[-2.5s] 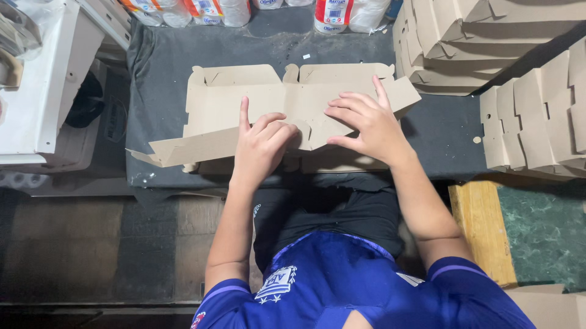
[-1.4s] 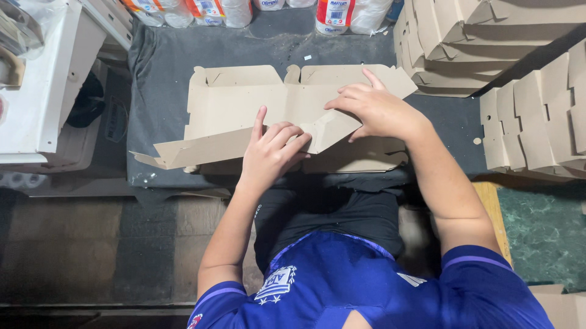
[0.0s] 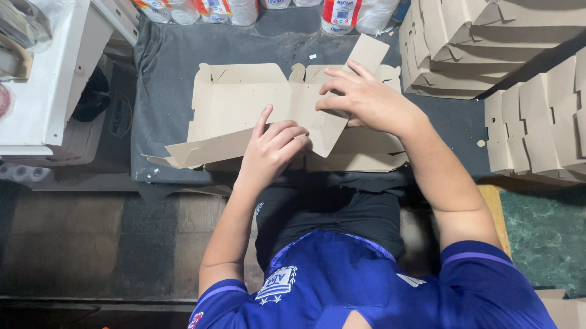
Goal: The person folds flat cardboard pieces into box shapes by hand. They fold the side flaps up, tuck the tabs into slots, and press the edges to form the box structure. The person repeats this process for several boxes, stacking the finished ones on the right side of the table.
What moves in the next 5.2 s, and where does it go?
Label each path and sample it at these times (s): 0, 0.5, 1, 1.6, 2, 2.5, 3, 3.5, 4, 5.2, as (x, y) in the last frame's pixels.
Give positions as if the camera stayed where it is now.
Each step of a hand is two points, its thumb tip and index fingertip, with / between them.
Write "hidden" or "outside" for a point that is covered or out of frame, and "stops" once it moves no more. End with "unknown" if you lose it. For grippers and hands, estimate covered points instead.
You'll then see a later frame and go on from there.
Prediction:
brown cardboard pizza box: (298, 128) (302, 108) (308, 102) (315, 110) (316, 114) (315, 117) (315, 118) (313, 118) (318, 110) (309, 95)
left hand: (307, 144)/(307, 139) (268, 131)/(255, 110) (251, 115)/(198, 60) (279, 134)/(259, 93) (276, 139)/(254, 100) (278, 151)/(260, 107) (279, 155)/(265, 118) (280, 151)/(263, 113) (266, 154)/(246, 107) (253, 137)/(230, 108)
right hand: (355, 125)/(321, 106) (385, 100)/(352, 90) (380, 90)/(348, 94) (340, 135)/(319, 92) (337, 134)/(318, 110) (339, 134)/(320, 112) (339, 136)/(321, 117) (338, 135)/(320, 116) (344, 112)/(341, 85) (376, 111)/(395, 69)

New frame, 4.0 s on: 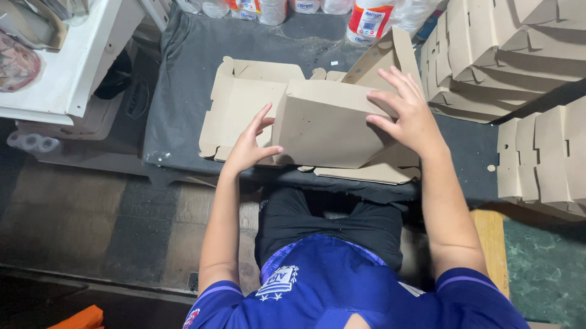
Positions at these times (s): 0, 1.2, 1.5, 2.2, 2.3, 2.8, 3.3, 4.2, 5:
brown cardboard pizza box: (341, 114) (333, 99) (332, 105) (261, 116) (254, 115) (267, 121) (274, 121) (321, 108) (317, 115)
left hand: (283, 151)/(269, 103) (270, 134)/(252, 103) (257, 129)/(226, 95) (309, 135)/(315, 107) (317, 138)/(326, 105) (340, 147)/(350, 122) (346, 155)/(363, 126) (317, 135)/(319, 109) (299, 134)/(300, 111)
right hand: (366, 119)/(367, 93) (399, 121)/(423, 83) (398, 124)/(420, 90) (368, 134)/(409, 74) (364, 152)/(392, 95) (369, 148)/(373, 128) (372, 162)/(373, 141) (412, 144)/(416, 123) (329, 142)/(324, 123)

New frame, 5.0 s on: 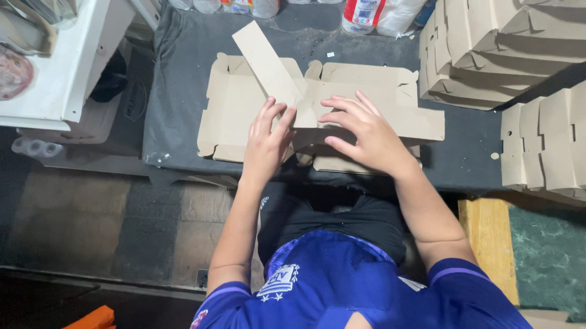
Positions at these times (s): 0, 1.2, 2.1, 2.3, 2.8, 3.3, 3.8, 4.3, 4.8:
brown cardboard pizza box: (311, 111) (313, 100) (317, 115) (336, 111) (337, 122) (338, 126) (343, 135) (350, 141) (347, 148)
left hand: (295, 132)/(294, 109) (299, 137)/(295, 120) (303, 165)/(275, 154) (307, 174)/(284, 159) (321, 189)/(320, 172) (353, 202)/(360, 178) (308, 140)/(293, 114) (317, 141)/(311, 116) (319, 134)/(308, 113)
right hand: (324, 139)/(319, 120) (307, 126)/(301, 116) (390, 105)/(410, 69) (379, 104)/(394, 72) (416, 98)/(393, 80) (383, 116)/(390, 96) (391, 125)/(396, 106) (400, 119)/(397, 109) (393, 123)/(394, 113)

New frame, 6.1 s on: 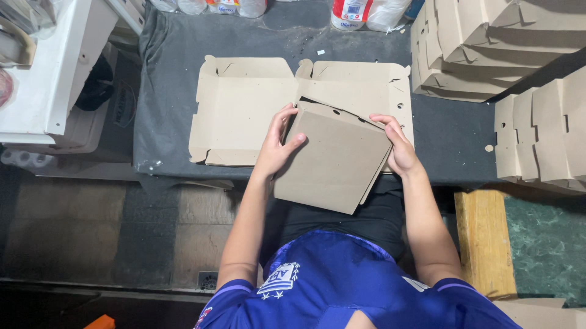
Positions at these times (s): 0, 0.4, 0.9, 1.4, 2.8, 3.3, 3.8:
brown cardboard pizza box: (331, 157) (332, 159) (334, 156) (319, 140) (421, 125) (573, 25) hidden
left hand: (306, 135)/(298, 108) (311, 141)/(306, 111) (303, 137)/(289, 107) (274, 122)/(261, 104) (334, 158)/(314, 104) (381, 161)/(372, 96) (392, 164)/(395, 117)
right hand: (389, 124)/(378, 119) (387, 126)/(376, 118) (381, 124)/(376, 116) (375, 133)/(379, 107) (474, 174)/(494, 161) outside outside

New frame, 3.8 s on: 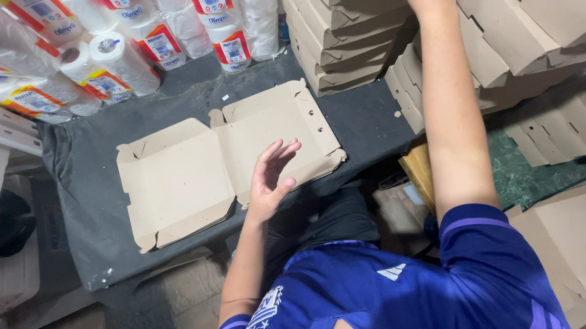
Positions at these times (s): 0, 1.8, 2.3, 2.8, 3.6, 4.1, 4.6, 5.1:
brown cardboard pizza box blank: (227, 160) (227, 160) (219, 163) (217, 162) (217, 161) (213, 161) stops
left hand: (297, 180)/(282, 140) (288, 193)/(286, 171) (276, 176)/(279, 175) (264, 170)/(267, 169) (280, 195)/(280, 184) stops
right hand: (420, 11)/outside (358, 30)/outside (328, 120)/(327, 100) (331, 123)/(321, 117) (321, 133)/(318, 123) (312, 147)/(304, 128) (298, 151)/(304, 146) (302, 148)/(312, 145)

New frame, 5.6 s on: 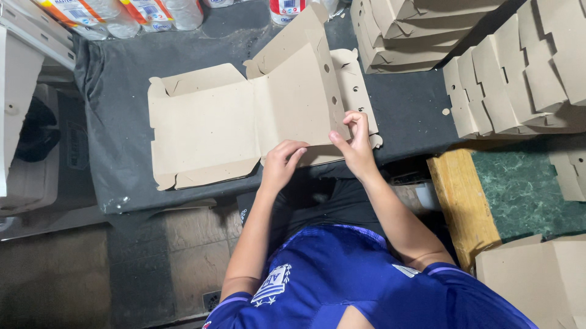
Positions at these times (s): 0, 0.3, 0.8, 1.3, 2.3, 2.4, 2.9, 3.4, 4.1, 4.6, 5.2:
brown cardboard pizza box blank: (255, 117) (256, 117) (255, 119) (250, 121) (251, 119) (251, 119) (252, 119) (253, 114) (257, 113) (244, 112) (243, 118)
left hand: (305, 149)/(311, 146) (307, 152)/(311, 148) (319, 158)/(297, 124) (304, 173)/(289, 145) (308, 179)/(296, 150) (309, 179)/(296, 150) (317, 180)/(304, 151) (274, 167)/(278, 155) (266, 151)/(271, 146) (252, 141)/(253, 137) (257, 138)/(255, 139)
right hand: (332, 131)/(349, 124) (334, 131)/(349, 126) (316, 140)/(326, 127) (306, 50)/(305, 36) (285, 66)/(274, 49) (285, 65)/(273, 51) (290, 67)/(275, 51) (316, 41)/(319, 18) (287, 150)/(293, 123) (267, 151)/(275, 109) (263, 156)/(276, 104)

